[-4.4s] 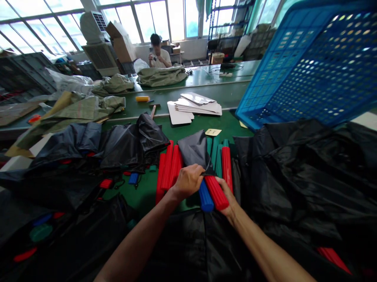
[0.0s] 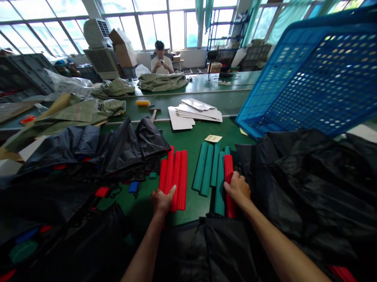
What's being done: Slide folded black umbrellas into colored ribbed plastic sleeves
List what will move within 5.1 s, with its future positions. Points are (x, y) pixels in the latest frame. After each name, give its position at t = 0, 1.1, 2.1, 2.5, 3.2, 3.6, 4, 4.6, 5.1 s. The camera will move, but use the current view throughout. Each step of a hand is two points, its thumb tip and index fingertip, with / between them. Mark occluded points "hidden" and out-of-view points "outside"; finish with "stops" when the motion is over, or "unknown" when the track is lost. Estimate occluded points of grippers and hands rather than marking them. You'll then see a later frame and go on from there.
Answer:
red ribbed tube: (229, 184) hidden (220, 173) (219, 173) (219, 172) (216, 173) (212, 173) stops
left hand: (172, 188)/(162, 193) (173, 187)/(158, 184) (92, 190)/(76, 189) unknown

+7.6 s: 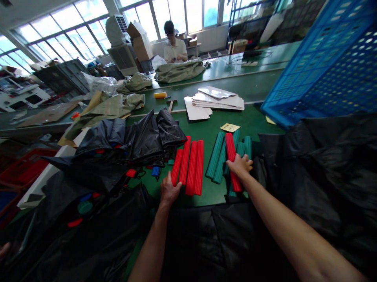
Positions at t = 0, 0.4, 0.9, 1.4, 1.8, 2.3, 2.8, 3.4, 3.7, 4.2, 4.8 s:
red ribbed tube: (233, 161) (235, 162) (254, 167) (252, 176) (256, 176) (259, 178) (260, 180) (212, 168) (195, 169) (199, 169) (199, 168)
left hand: (179, 183)/(170, 172) (183, 176)/(182, 168) stops
right hand: (228, 160)/(235, 156) (231, 160)/(236, 155) (250, 162)/(249, 161) (247, 174)/(247, 170) (253, 174)/(250, 169) (263, 176)/(254, 170) (263, 172)/(253, 172) (210, 159)/(208, 164) (191, 162)/(195, 163) (197, 160)/(196, 163) (199, 160)/(198, 163)

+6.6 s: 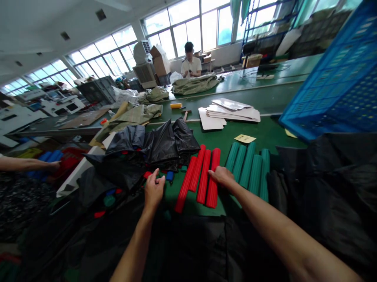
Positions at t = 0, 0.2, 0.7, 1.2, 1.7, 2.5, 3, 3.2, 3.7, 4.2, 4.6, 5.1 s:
left hand: (162, 175)/(158, 168) (132, 183)/(129, 178) (109, 197)/(109, 194) (123, 200)/(123, 196) (120, 203)/(120, 199) (139, 233)/(140, 224) (103, 184)/(89, 181) (86, 188)/(84, 189) (90, 191)/(88, 192) (71, 189)/(79, 190) (14, 230)/(59, 209) outside
right hand: (208, 170)/(214, 174) (206, 170)/(214, 178) (205, 176)/(215, 177) (209, 177)/(216, 176) (210, 211)/(211, 203) (213, 230)/(211, 221) (200, 237)/(198, 223) (207, 236)/(201, 221) stops

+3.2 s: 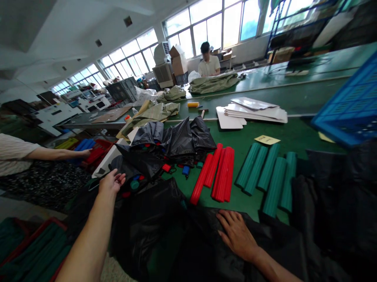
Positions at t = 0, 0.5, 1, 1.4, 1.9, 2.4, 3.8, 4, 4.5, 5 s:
bunch of blue ribbed tubes: (84, 146) (84, 146) (84, 146) (84, 146) (84, 146) (84, 146) (84, 146) (84, 146) (200, 181) (198, 187)
left hand: (119, 172)/(117, 172) (122, 174)/(120, 175) (109, 171)/(113, 173) (74, 195)/(100, 185) (28, 260)/(63, 234) outside/(83, 278) outside (217, 253)/(213, 245) (178, 166)/(171, 165) (176, 163)/(180, 170)

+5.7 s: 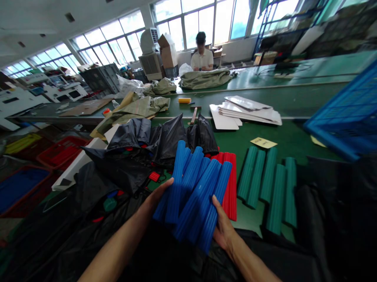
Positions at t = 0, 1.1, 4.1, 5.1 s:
red ribbed tube: hidden hidden (215, 205) (203, 224)
bunch of blue ribbed tubes: (193, 193) (207, 192) (246, 149) (246, 149)
blue ribbed tube: hidden hidden (205, 214) (196, 232)
green ribbed tube: (277, 199) (277, 199) (277, 199) (323, 215)
left hand: (174, 179)/(182, 182) (181, 186)/(181, 179) (214, 227)/(217, 226) (201, 240)/(207, 232)
right hand: (213, 197)/(200, 198) (227, 207)/(219, 196) outside/(211, 249) (327, 216)/(306, 210)

